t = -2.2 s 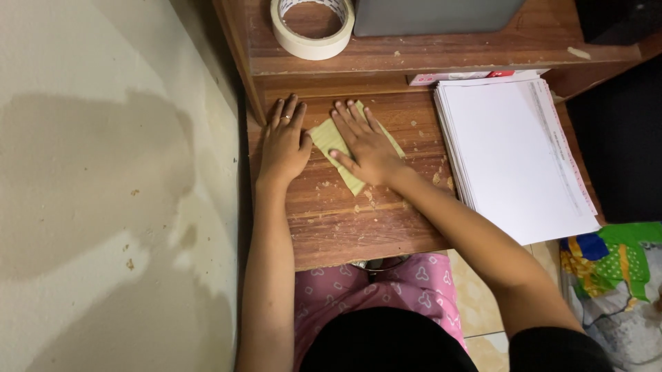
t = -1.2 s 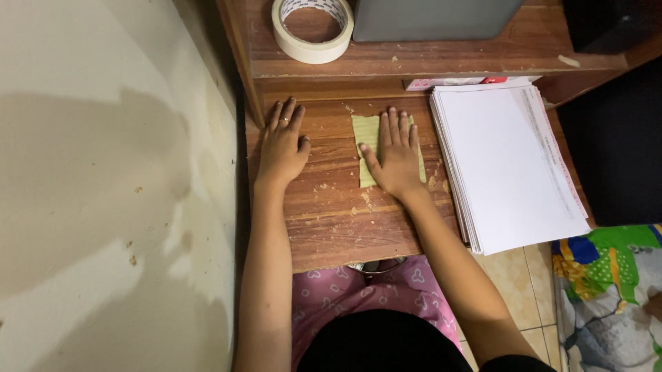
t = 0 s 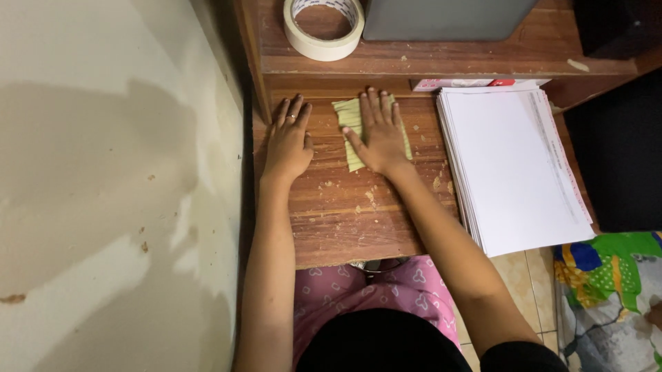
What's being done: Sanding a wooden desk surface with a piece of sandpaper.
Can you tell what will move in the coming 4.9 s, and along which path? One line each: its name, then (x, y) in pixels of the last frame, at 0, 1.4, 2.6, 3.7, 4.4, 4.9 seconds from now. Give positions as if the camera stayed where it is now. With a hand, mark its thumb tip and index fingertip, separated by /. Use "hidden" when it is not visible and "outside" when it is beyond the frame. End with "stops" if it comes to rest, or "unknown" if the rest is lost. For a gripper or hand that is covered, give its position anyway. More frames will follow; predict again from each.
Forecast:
yellow sandpaper piece: (373, 132) (328, 200) (348, 136) (395, 125) (377, 157) (351, 130)
right hand: (343, 123)/(363, 89) (299, 221)/(293, 176) (318, 133)/(328, 98) (370, 115)/(390, 84) (347, 154)/(365, 118) (321, 129)/(336, 93)

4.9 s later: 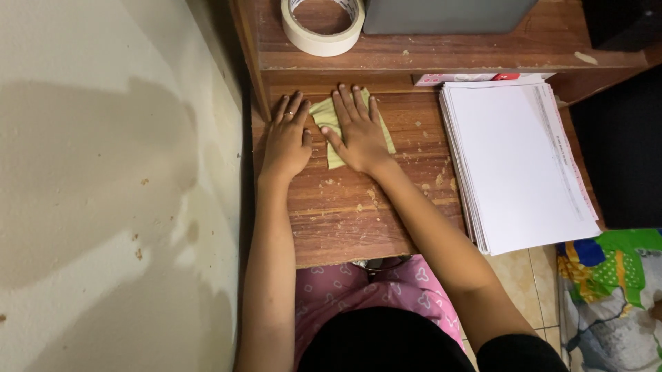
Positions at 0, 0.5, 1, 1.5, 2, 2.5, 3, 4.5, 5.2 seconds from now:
yellow sandpaper piece: (353, 127) (378, 116) (402, 139) (369, 149) (350, 114) (358, 107) (392, 120) (359, 195) (354, 128)
right hand: (323, 126)/(338, 90) (349, 109)/(363, 78) (376, 134)/(392, 101) (340, 151)/(348, 112) (316, 109)/(326, 77) (332, 91)/(350, 71) (366, 107)/(395, 80) (339, 196)/(344, 154) (324, 125)/(338, 89)

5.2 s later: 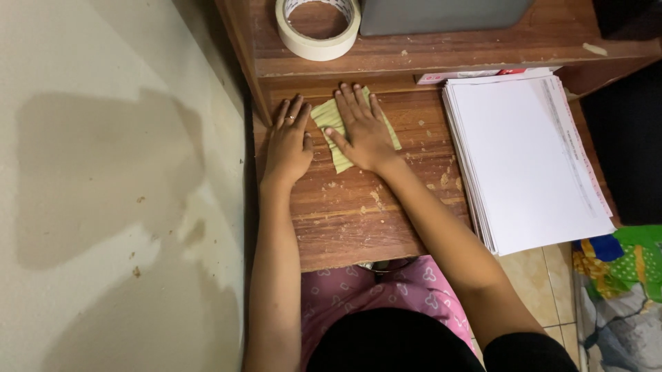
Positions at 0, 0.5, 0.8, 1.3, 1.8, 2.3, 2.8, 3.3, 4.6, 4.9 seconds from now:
yellow sandpaper piece: (355, 128) (386, 119) (404, 123) (404, 145) (356, 151) (365, 172) (359, 142) (372, 121) (364, 165) (350, 151)
right hand: (323, 126)/(337, 89) (358, 111)/(377, 78) (378, 114)/(397, 83) (376, 139)/(396, 104) (321, 154)/(334, 114) (337, 178)/(346, 135) (331, 146)/(341, 106) (341, 117)/(354, 83) (329, 173)/(339, 130) (316, 152)/(321, 117)

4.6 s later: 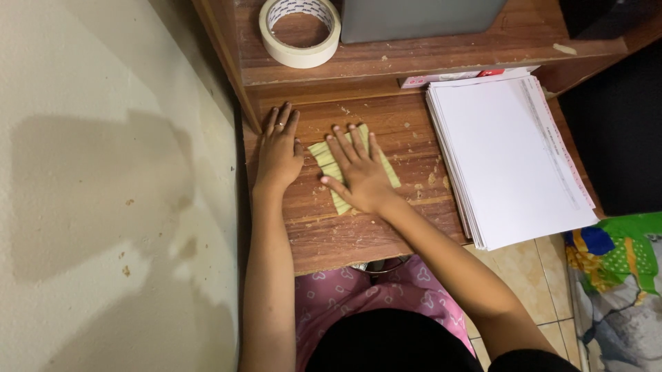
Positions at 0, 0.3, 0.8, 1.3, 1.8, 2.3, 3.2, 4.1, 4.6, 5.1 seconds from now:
yellow sandpaper piece: (355, 167) (339, 154) (350, 128) (390, 129) (398, 151) (341, 176) (341, 158) (350, 130) (392, 133) (390, 165)
right hand: (320, 176)/(329, 134) (306, 156)/(310, 122) (316, 125)/(326, 91) (360, 123)/(375, 91) (370, 150)/(383, 115) (303, 190)/(306, 146) (310, 161)/(310, 125) (323, 127)/(332, 92) (366, 128)/(378, 96) (360, 159)/(371, 125)

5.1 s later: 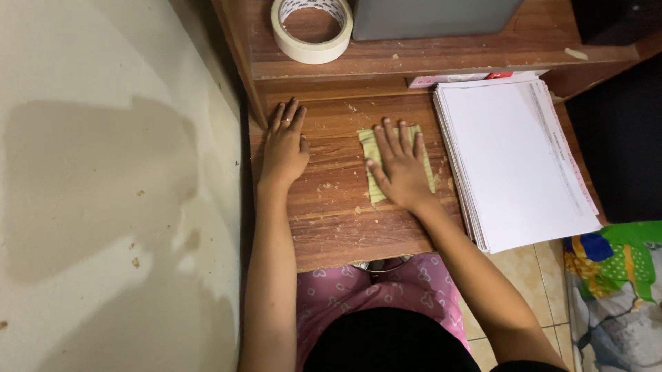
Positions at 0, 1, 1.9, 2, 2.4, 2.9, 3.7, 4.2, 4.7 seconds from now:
yellow sandpaper piece: (396, 163) (345, 130) (388, 149) (389, 143) (359, 128) (348, 121) (406, 129) (402, 141) (353, 148)
right hand: (367, 157)/(378, 123) (316, 124)/(315, 96) (360, 142)/(366, 110) (362, 136)/(368, 104) (328, 123)/(335, 90) (318, 116)/(325, 83) (377, 122)/(390, 93) (372, 134)/(385, 103) (318, 150)/(325, 116)

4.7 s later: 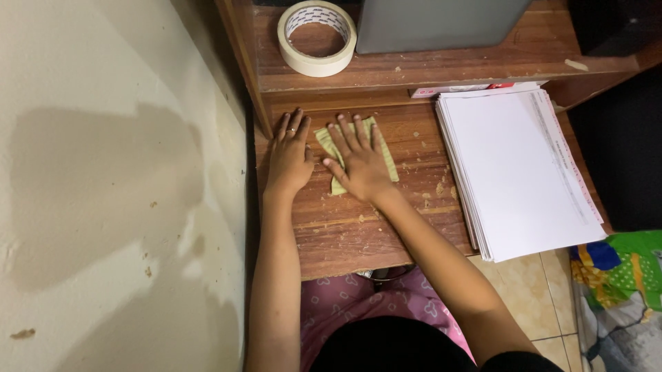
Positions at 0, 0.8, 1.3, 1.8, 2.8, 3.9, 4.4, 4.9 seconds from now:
yellow sandpaper piece: (357, 155) (374, 133) (368, 156) (394, 150) (378, 155) (357, 174) (394, 155) (371, 160)
left hand: (304, 148)/(305, 116) (305, 147)/(305, 116) (304, 148)/(305, 115) (304, 147)/(305, 116) (305, 148)/(306, 115) (310, 147)/(308, 117) (314, 144)/(314, 114) (311, 153)/(311, 133)
right hand: (323, 157)/(329, 123) (350, 131)/(348, 103) (341, 162)/(338, 130) (365, 146)/(372, 115) (343, 153)/(354, 121) (331, 169)/(329, 140) (371, 149)/(375, 116) (346, 158)/(351, 125)

